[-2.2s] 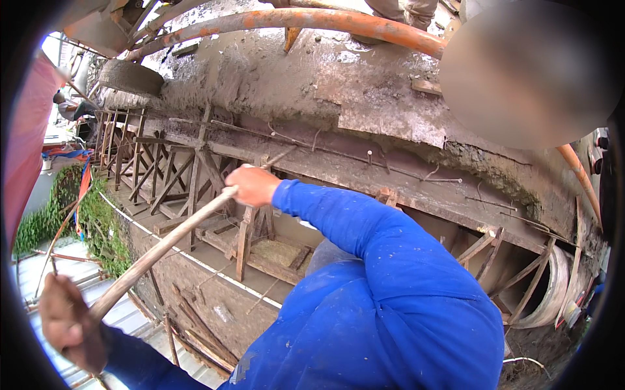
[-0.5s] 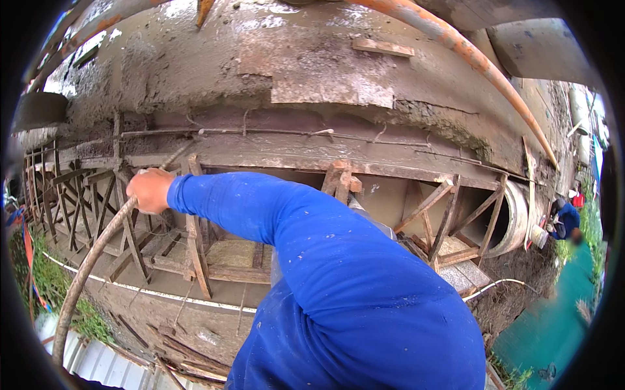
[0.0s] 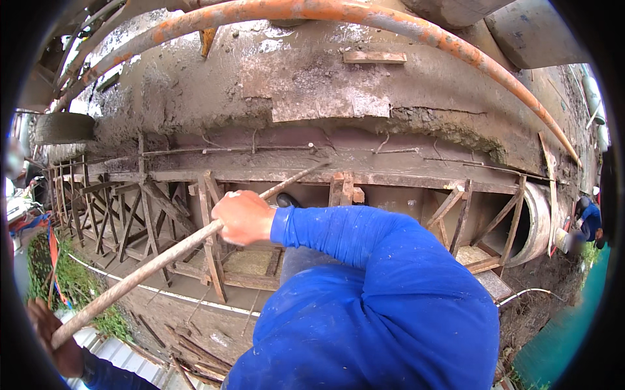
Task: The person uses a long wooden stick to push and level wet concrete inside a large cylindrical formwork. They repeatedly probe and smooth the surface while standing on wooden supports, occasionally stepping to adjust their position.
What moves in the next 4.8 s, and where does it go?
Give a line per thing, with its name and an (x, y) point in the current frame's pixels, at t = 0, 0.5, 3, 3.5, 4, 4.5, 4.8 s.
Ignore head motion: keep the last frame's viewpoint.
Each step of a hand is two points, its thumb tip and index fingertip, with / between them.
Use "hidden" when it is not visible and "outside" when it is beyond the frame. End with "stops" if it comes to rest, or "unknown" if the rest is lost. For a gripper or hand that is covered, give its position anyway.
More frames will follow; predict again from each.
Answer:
long wooden stick: (200, 237) (179, 227) (265, 271) (357, 298) (372, 264) (345, 229) (406, 202)
right hand: (227, 227)/(228, 227) (192, 214)/(195, 212) (306, 254)/(313, 246) (339, 249)/(344, 245) (378, 224)/(379, 219) (371, 209)/(371, 204) (417, 192)/(417, 189)

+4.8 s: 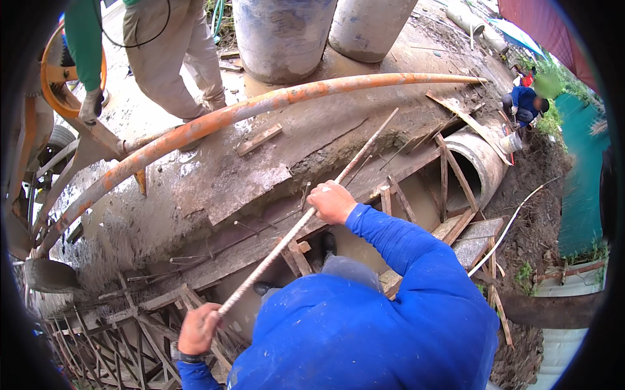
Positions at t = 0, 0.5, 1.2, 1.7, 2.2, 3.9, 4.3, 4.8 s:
long wooden stick: (305, 218) (394, 143) (391, 128) (378, 130) (377, 129) (381, 122) stops
left hand: (217, 315)/(222, 311) (342, 239)/(341, 237) (360, 215)/(357, 212) (348, 229)/(342, 224) (344, 228)/(342, 226) (342, 232)/(339, 231) stops
right hand: (319, 209)/(319, 207) (380, 149)/(379, 148) (359, 196)/(363, 195) (355, 170)/(354, 166) (352, 169)/(352, 166) (354, 163)/(354, 166) (356, 160)/(355, 163) (357, 160)/(359, 164)

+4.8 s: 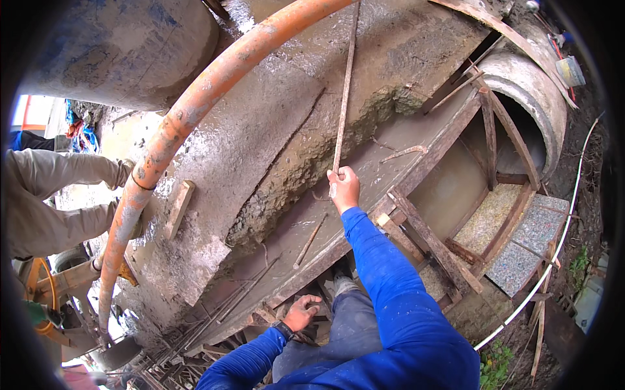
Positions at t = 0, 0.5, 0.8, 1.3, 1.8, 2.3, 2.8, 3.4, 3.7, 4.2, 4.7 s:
left hand: (318, 308)/(318, 301) (318, 307)/(319, 300) (317, 306)/(318, 298) (318, 306)/(319, 299) (319, 306)/(320, 299) (306, 320)/(307, 312) (263, 348)/(264, 340) (236, 352)/(236, 345) (229, 344)/(230, 335) (228, 361)/(229, 353) (234, 384)/(239, 376)
right hand: (329, 173)/(335, 178) (330, 174)/(334, 180) (331, 175)/(333, 180) (333, 175)/(332, 179) (337, 178)/(337, 178) (358, 284)/(359, 284) (369, 335)/(373, 334) (370, 350)/(373, 345) (394, 374)/(390, 374) outside outside

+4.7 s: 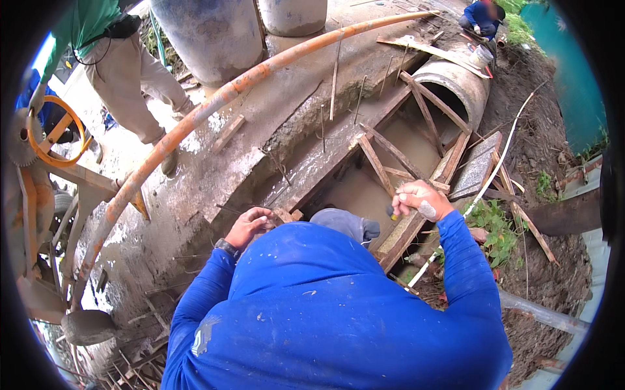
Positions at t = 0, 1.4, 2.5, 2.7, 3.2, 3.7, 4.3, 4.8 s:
yellow and black tape measure: (393, 212) (253, 243) (200, 79) (239, 26) (280, 29) (291, 37) (300, 40) (309, 43)
left hand: (264, 218)/(270, 213) (252, 251)/(258, 216) (218, 85)/(214, 86) (252, 34)/(242, 36) (287, 37)/(279, 35) (299, 42)/(291, 40) (309, 45)/(301, 43) (317, 47)/(309, 46)
right hand: (398, 198)/(395, 207) (259, 238)/(267, 233) (391, 130)/(389, 131) (369, 152)/(368, 153) (352, 213)/(351, 216) (352, 219)/(351, 222) stops

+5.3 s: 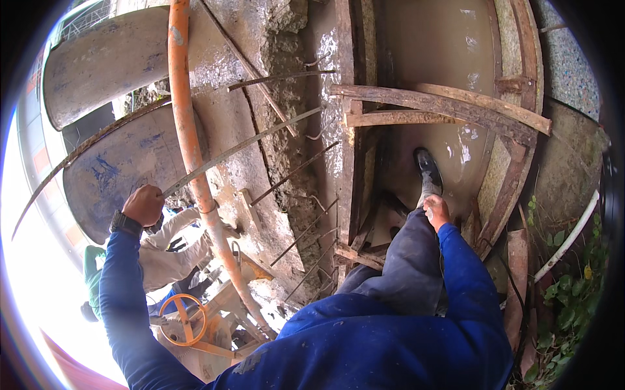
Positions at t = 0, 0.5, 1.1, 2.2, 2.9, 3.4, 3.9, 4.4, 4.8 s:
yellow and black tape measure: (153, 219) (154, 220) (154, 218) (158, 219) (199, 313) (288, 356) (309, 340) (266, 345) (272, 342)
left hand: (159, 198)/(158, 203) (160, 198)/(160, 203) (159, 195)/(159, 200) (162, 199)/(162, 202) (196, 298)/(198, 297) (284, 345)/(290, 348) (297, 334)/(309, 334) (246, 341)/(254, 336) (257, 339)/(258, 335)
right hand: (424, 201)/(424, 204) (423, 199)/(424, 201) (424, 200)/(424, 202) (426, 196)/(425, 199) (420, 174)/(421, 176) (361, 192)/(363, 195) (318, 292)/(323, 282) (260, 356)/(256, 326) (267, 351)/(256, 322)

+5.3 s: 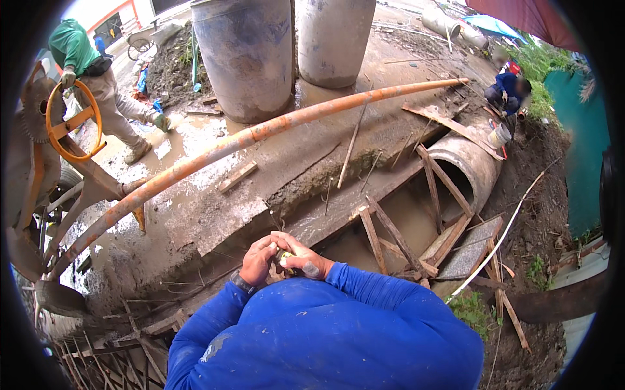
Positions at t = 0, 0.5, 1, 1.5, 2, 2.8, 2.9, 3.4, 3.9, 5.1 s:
yellow and black tape measure: (285, 259) (317, 269) (341, 276) (360, 280) hidden hidden hidden hidden hidden hidden
left hand: (274, 246)/(282, 248) (243, 289)/(244, 292) (233, 269)/(234, 269) (237, 275)/(237, 274) (230, 293)/(231, 293) (239, 280)/(239, 280) (241, 276)/(242, 276) (235, 285)/(235, 283) (237, 284)/(239, 282) (253, 311)/(253, 310)
right hand: (286, 264)/(274, 234) (352, 297)/(349, 297) (350, 307)/(348, 305) (363, 267)/(353, 269) (354, 309)/(351, 305) (351, 291)/(349, 283) (352, 297)/(351, 288) (357, 292)/(357, 291) (360, 290)/(362, 289) (355, 279)/(351, 280)

